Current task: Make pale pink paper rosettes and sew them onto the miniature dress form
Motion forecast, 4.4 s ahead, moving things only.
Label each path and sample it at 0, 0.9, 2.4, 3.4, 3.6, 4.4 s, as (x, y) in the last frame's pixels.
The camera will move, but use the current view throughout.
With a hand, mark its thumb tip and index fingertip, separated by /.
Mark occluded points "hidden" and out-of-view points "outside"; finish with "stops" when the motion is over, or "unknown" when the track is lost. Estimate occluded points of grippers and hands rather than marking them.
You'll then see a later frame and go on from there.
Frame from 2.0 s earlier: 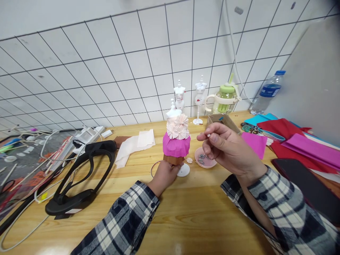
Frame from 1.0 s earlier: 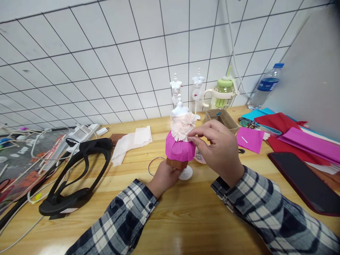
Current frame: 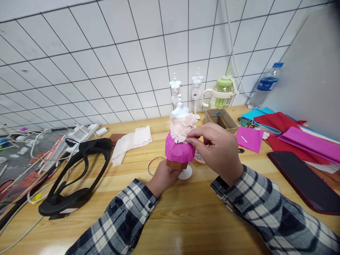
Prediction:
miniature dress form with magenta skirt and pale pink rosettes: (180, 140) (175, 136) stops
left hand: (182, 166)/(184, 166) (180, 163)/(182, 160) stops
right hand: (191, 136)/(188, 137) (205, 148)/(201, 148) (206, 149)/(201, 150) (205, 155)/(200, 155) (203, 153)/(197, 153) (210, 153)/(206, 154)

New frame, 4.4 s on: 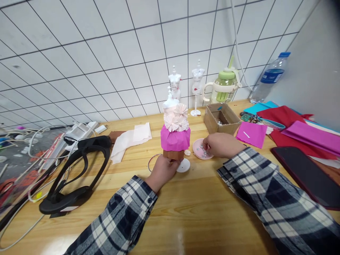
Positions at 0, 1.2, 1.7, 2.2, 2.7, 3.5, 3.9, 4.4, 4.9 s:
miniature dress form with magenta skirt and pale pink rosettes: (175, 131) (174, 131) (174, 131) (175, 130) (175, 130) (166, 130) (168, 131) (172, 133) (172, 133)
left hand: (180, 159)/(182, 157) (179, 159)/(181, 156) (179, 159)/(181, 156) (179, 158)/(181, 156) (180, 158)/(181, 156) (175, 154)/(175, 150) unknown
right hand: (210, 149)/(207, 150) (206, 151)/(204, 153) (205, 140)/(205, 144) (207, 145)/(205, 146) (203, 147)/(201, 147) (207, 147)/(203, 148) (197, 151)/(194, 152) (194, 155)/(191, 155) (178, 171)/(177, 170)

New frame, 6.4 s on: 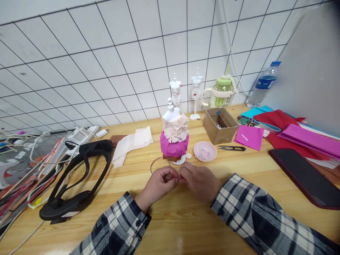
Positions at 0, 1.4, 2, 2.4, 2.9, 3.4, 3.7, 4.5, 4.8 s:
small pink dish of beads: (205, 152) (205, 152) (205, 152) (205, 152) (205, 152) (205, 152) (205, 152) (206, 152) (200, 143)
left hand: (180, 180)/(178, 180) (175, 173)/(174, 171) (178, 174)/(179, 173) (181, 176)/(181, 177) (179, 179)/(183, 185) (180, 175)/(179, 179) (182, 180)/(179, 181) (180, 180)/(182, 181) (179, 169)/(180, 172)
right hand: (182, 178)/(182, 178) (207, 150)/(200, 149) (181, 175)/(180, 174) (182, 174)/(182, 176) (185, 179)/(183, 180) (204, 150)/(206, 153) (210, 146)/(208, 146) (209, 159)/(205, 151) (202, 151)/(202, 152)

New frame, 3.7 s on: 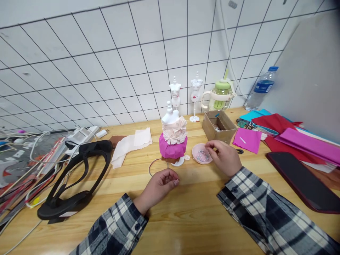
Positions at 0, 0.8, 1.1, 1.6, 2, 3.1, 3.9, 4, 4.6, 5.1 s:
miniature dress form with magenta skirt and pale pink rosettes: (173, 139) (173, 139) (173, 134) (174, 127) stops
small pink dish of beads: (202, 154) (203, 155) (198, 145) (195, 135) stops
thin roll of white tape: (158, 167) (158, 167) (158, 167) (158, 167) (158, 167) (158, 167) (168, 160) (168, 160) (172, 163) (173, 165)
small round pale pink paper piece: (187, 157) (187, 157) (187, 157) (187, 157) (186, 156) (196, 153) stops
left hand: (180, 182)/(177, 182) (178, 182)/(180, 182) (177, 170)/(178, 174) (177, 159)/(178, 162) (176, 160)/(177, 162) (178, 174)/(183, 169) (172, 168)/(175, 170) (171, 168)/(175, 170) (175, 178)/(179, 164) (176, 180)/(183, 168)
right hand: (208, 148)/(206, 148) (207, 161)/(203, 153) (200, 154)/(200, 154) (195, 144)/(193, 139) (186, 157)/(184, 155) (182, 170)/(180, 171) (189, 165)/(187, 166) (189, 165)/(187, 166) (186, 167)/(185, 163) (180, 175)/(180, 167)

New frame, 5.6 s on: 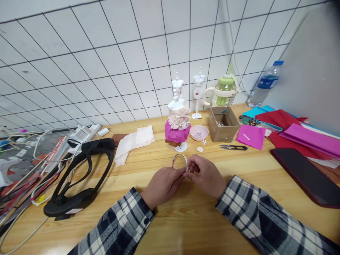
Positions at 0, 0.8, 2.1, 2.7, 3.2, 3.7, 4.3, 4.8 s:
thin roll of white tape: (180, 164) (176, 168) (161, 156) stops
short strip of white tape: hidden hidden (187, 178) (182, 165) (179, 169) (179, 168) (180, 171) (179, 168)
left hand: (182, 179)/(187, 174) (178, 172)/(180, 176) (185, 180)/(186, 184) (177, 172)/(187, 171) (179, 171)/(182, 174) (178, 172)/(183, 174) (173, 174)/(184, 176) (180, 172)/(184, 173)
right hand: (185, 173)/(189, 169) (184, 171)/(184, 174) (191, 171)/(187, 164) (186, 172)/(183, 171) (183, 173)/(178, 172) stops

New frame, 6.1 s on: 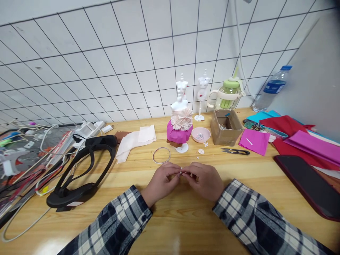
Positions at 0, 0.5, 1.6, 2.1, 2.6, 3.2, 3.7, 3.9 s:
short strip of white tape: (181, 169) (182, 173) (187, 170) (206, 152) (207, 152) stops
left hand: (181, 174)/(186, 176) (180, 176)/(185, 179) (182, 177)/(187, 180) (181, 176)/(187, 175) (181, 175)/(187, 175) (183, 177)/(189, 178) (179, 169)/(182, 163) (180, 170)/(183, 167)
right hand: (184, 175)/(181, 173) (186, 174)/(186, 176) (192, 169)/(192, 169) (210, 151)/(205, 149) (190, 166)/(188, 165) (186, 175)/(187, 175) (194, 164)/(190, 151) (193, 165)/(190, 147)

